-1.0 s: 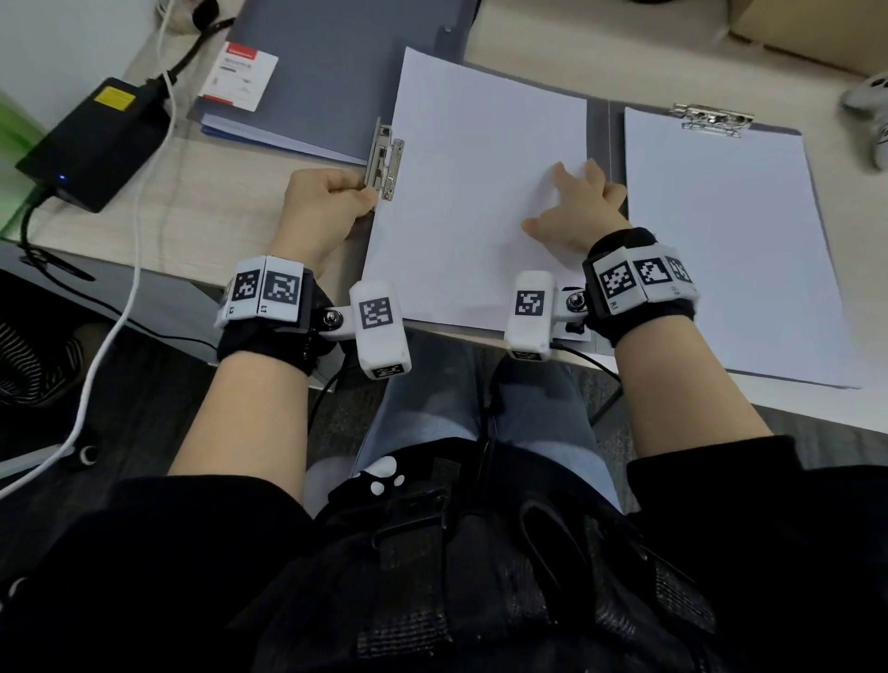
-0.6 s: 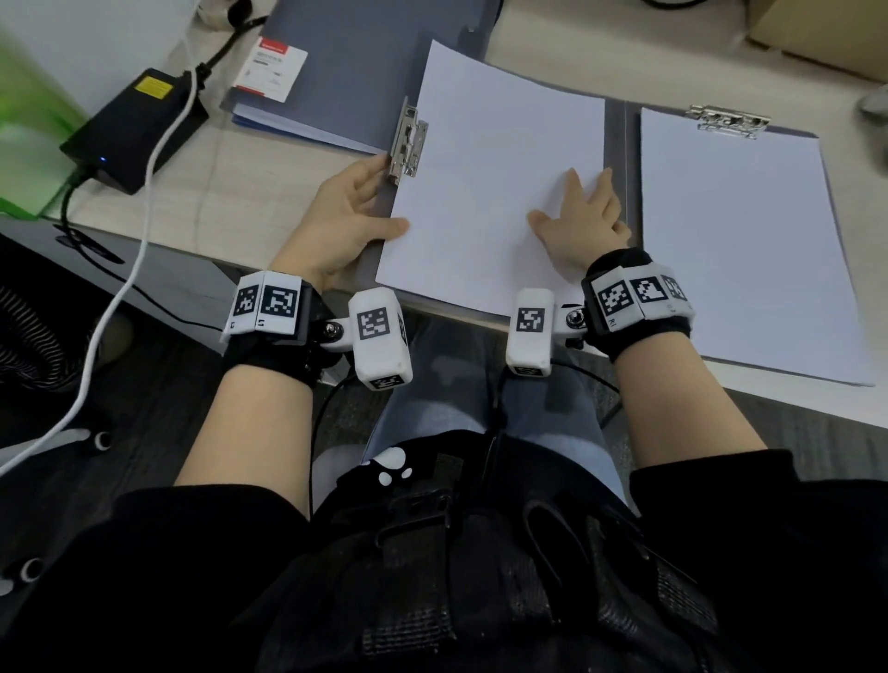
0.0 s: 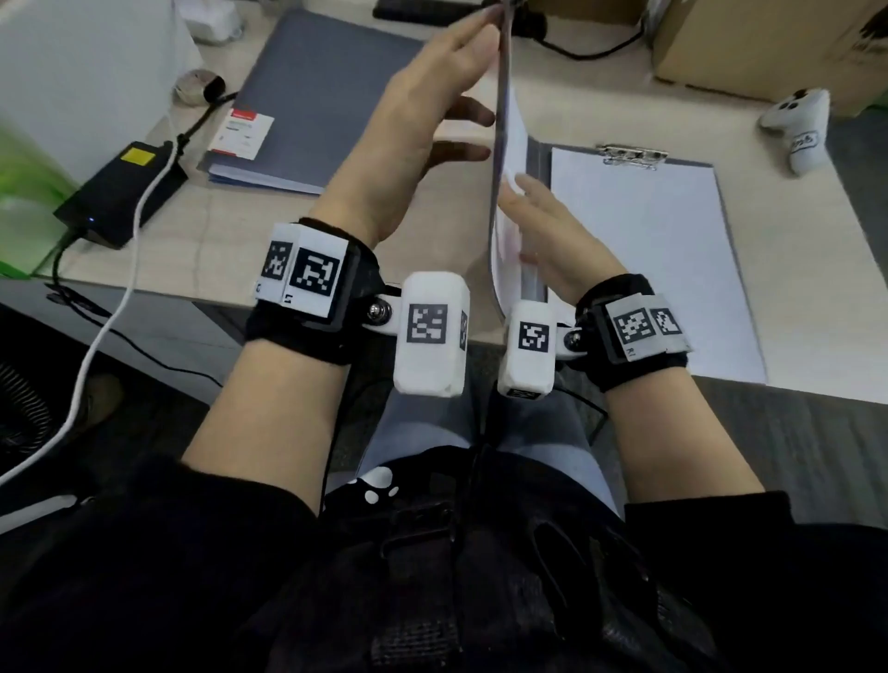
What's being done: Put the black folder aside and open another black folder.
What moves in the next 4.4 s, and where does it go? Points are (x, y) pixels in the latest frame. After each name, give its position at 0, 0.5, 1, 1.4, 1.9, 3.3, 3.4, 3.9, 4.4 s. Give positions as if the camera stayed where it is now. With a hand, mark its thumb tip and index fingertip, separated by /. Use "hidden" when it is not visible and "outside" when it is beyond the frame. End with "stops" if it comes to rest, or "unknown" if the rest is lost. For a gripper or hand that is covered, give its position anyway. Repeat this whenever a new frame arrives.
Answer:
dark gray folder with clipped papers: (590, 229) (661, 219) (642, 257) (620, 257) (598, 252) (360, 106) (353, 104) (341, 106) (346, 104)
left hand: (493, 46)/(505, 28) (660, 171)/(664, 131) (654, 260)/(660, 224) (585, 250)/(560, 228) (556, 257)/(512, 236) (250, 104)/(251, 83) (246, 102)/(248, 79) (234, 101)/(235, 82) (253, 96)/(262, 74)
right hand: (490, 183)/(511, 181) (781, 139)/(708, 125) (794, 285)/(790, 289) (752, 309)/(771, 298) (661, 302)/(692, 313) (401, 128)/(426, 114) (391, 125)/(417, 113) (373, 129)/(408, 125) (389, 118)/(428, 115)

